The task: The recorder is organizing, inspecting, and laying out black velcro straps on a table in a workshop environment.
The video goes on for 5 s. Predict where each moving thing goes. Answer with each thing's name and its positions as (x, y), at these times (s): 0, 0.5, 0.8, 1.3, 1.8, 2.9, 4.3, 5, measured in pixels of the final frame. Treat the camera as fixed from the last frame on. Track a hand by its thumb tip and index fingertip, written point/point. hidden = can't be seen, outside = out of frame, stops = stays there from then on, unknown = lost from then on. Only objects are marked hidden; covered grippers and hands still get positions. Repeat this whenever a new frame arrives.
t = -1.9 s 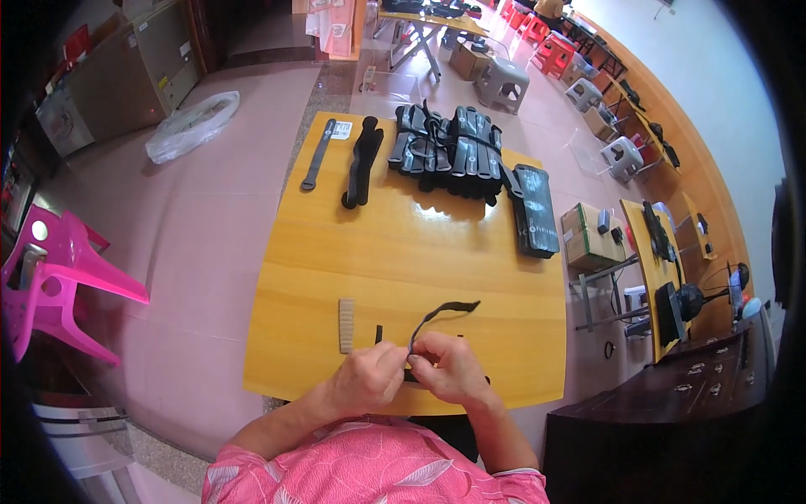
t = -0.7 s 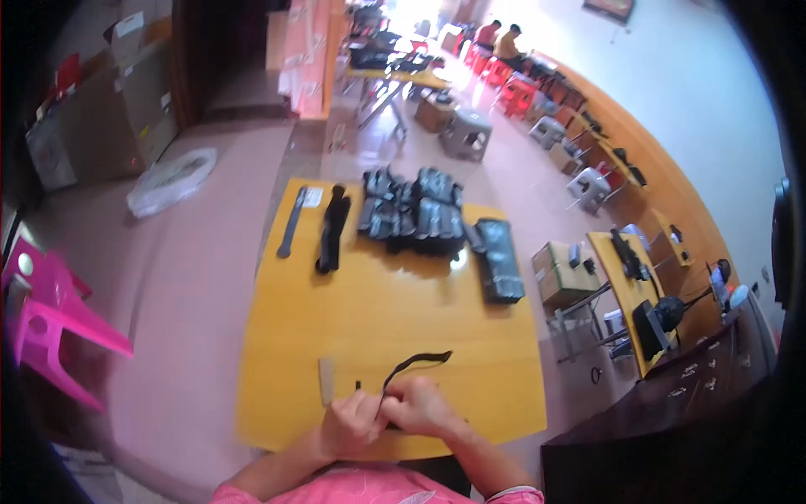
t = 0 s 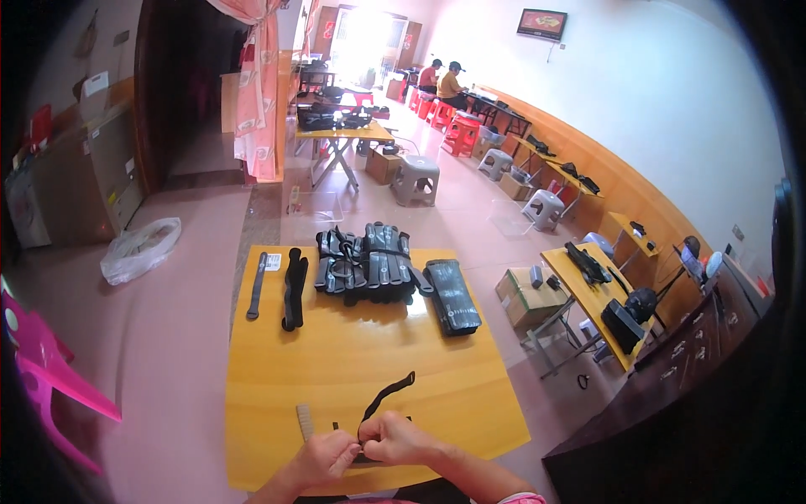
black velcro strap: (378, 399) (357, 404) (351, 402) (386, 389) (488, 278) (362, 312) stops
black velcro strap: hidden hidden hidden (351, 431) (277, 411) (277, 405) (354, 348) (360, 328)
left hand: (358, 451)/(354, 451) (330, 433)/(338, 440) (346, 433)/(349, 432) (339, 447)/(336, 431) (255, 438)/(257, 433) (256, 444)/(254, 433) (330, 445)/(323, 431) (346, 471)/(342, 452)
right hand: (367, 449)/(371, 452) (367, 438)/(366, 425) (355, 428)/(360, 424) (408, 367)/(407, 374) (499, 308)/(491, 303) (391, 323)/(401, 320) (375, 349)/(370, 347) (360, 338)/(353, 329)

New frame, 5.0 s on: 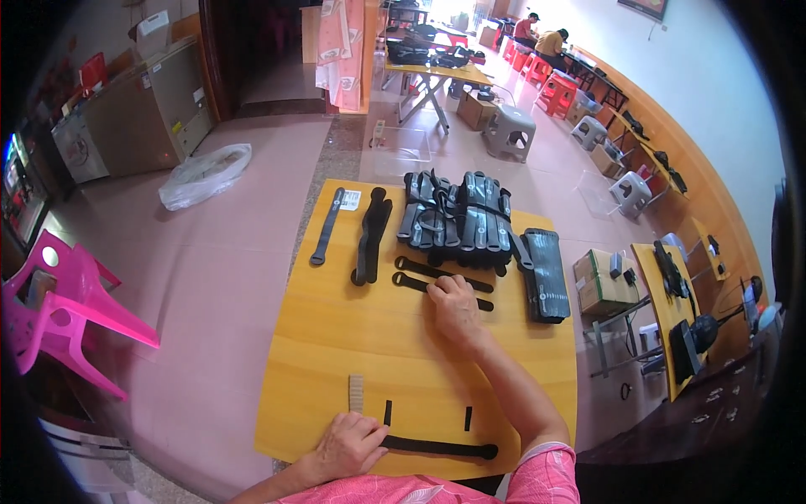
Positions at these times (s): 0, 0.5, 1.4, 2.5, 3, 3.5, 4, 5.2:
black velcro strap: (436, 447) (429, 440) (431, 443) (425, 425) (407, 424) (417, 424) (416, 433) (419, 461)
left hand: (384, 453)/(386, 434) (394, 449)/(393, 434) (374, 420)/(387, 411) (362, 412)/(371, 402) (417, 445)/(416, 433) (424, 462)/(427, 438) (422, 470)/(424, 443) (410, 458)/(410, 444)
right hand: (439, 303)/(433, 292) (425, 443)/(417, 419) (468, 464)/(465, 448) (482, 460)/(475, 445) (429, 497)/(436, 469) (435, 486)/(434, 475) (432, 497)/(430, 486) (432, 460)/(428, 447)

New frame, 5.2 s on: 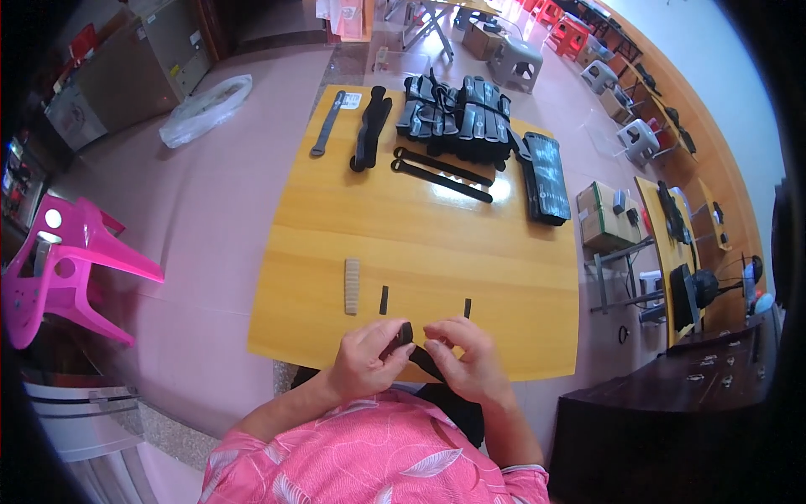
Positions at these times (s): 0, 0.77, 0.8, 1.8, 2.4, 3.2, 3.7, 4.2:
black velcro strap: (417, 353) (418, 366) (419, 367) (432, 405) (429, 409) (423, 429) stops
left hand: (407, 347)/(406, 327) (412, 375)/(421, 354) (412, 377)/(421, 355) (419, 414)/(428, 403) (420, 418)/(429, 402) (413, 433)/(421, 421) stops
right hand: (430, 349)/(426, 334) (426, 367)/(426, 373) (427, 367)/(426, 374) (432, 405)/(428, 411) (431, 409)/(426, 413) (425, 431)/(422, 433) (432, 430)/(431, 431) (424, 430)/(427, 439)

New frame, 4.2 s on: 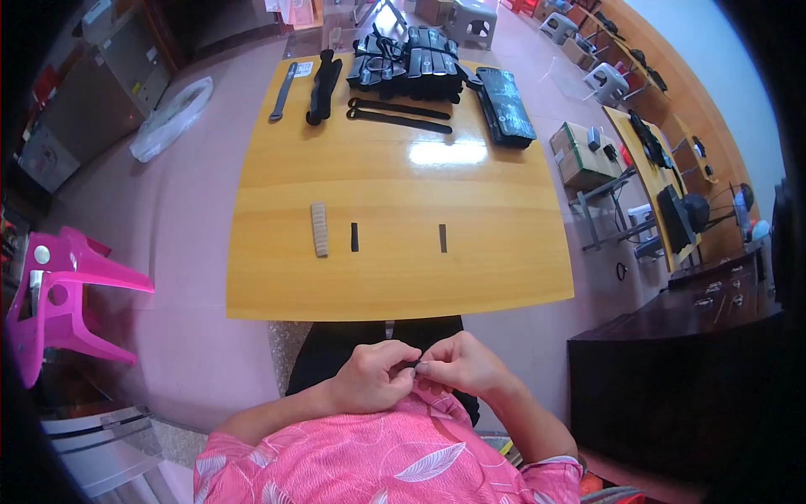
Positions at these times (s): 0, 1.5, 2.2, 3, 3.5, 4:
black velcro strap: (411, 365) (490, 292) (442, 288) stops
black velcro strap: hidden (549, 239) (571, 314) (412, 296) (409, 311) (407, 350)
left hand: (413, 371)/(419, 354) (463, 318)/(464, 308) (393, 283)/(391, 272) (407, 315)/(407, 303) (399, 305)/(402, 296) (405, 340)/(410, 327)
right hand: (420, 369)/(426, 381) (576, 218)/(571, 243) (596, 280)/(587, 285) (413, 300)/(412, 282) (412, 298)/(408, 279) (418, 335)/(415, 313)

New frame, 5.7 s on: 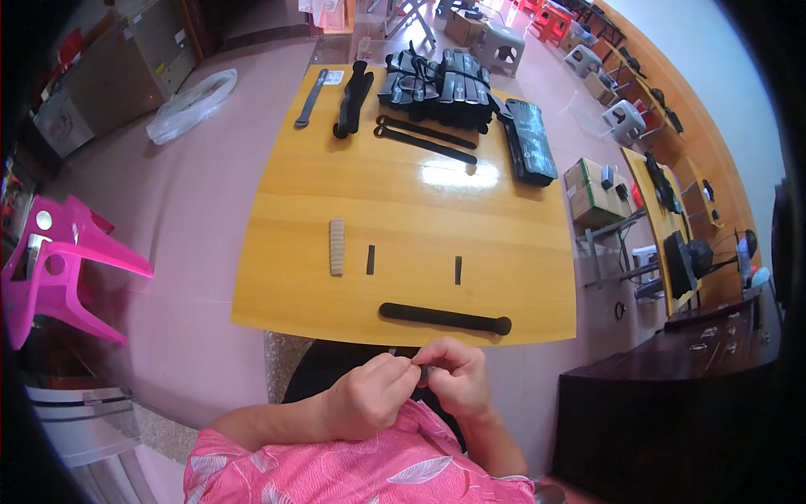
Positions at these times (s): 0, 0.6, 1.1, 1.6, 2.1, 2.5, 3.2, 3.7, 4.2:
black velcro strap: (422, 374) (421, 372) (422, 381) (400, 370) (389, 380) (398, 369) (391, 376) (396, 385) (412, 383)
left hand: (401, 390)/(416, 371) (409, 378)/(418, 364) (405, 392)/(417, 384) (396, 381)/(395, 377) (385, 392)/(383, 387) (393, 388)/(386, 388) (385, 389)/(383, 389) (393, 384)/(395, 383) (376, 358)/(383, 360)
right hand: (422, 372)/(414, 357) (422, 372)/(419, 354) (422, 377)/(417, 365) (401, 377)/(397, 356) (393, 385)/(388, 366) (399, 377)/(396, 360) (392, 378)/(389, 363) (393, 381)/(400, 394) (426, 382)/(427, 392)

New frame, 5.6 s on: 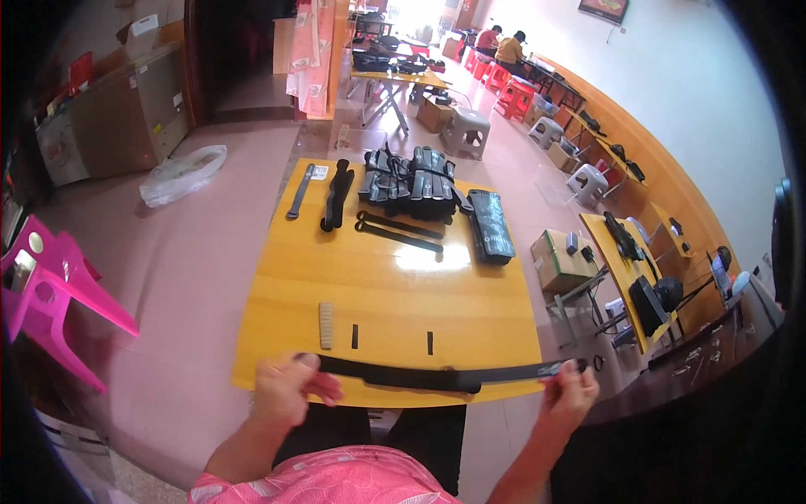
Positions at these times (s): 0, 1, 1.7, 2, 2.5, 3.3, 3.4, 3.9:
black velcro strap: (523, 373) (397, 272) (394, 249) stops
black velcro strap: (371, 372) (230, 329) (240, 321) (262, 311) (382, 268) (390, 261) stops
left hand: (310, 357)/(322, 371) (200, 327)/(213, 328) (201, 318)/(220, 322) (225, 319)/(240, 313) (370, 368)/(366, 344) (352, 378)/(348, 361) stops
right hand: (574, 363)/(566, 373) (437, 298)/(425, 285) (389, 255)/(380, 248) (375, 276)/(369, 266) (382, 283)/(381, 274) (375, 281)/(375, 275) (375, 280)/(375, 275) (379, 283)/(380, 280)

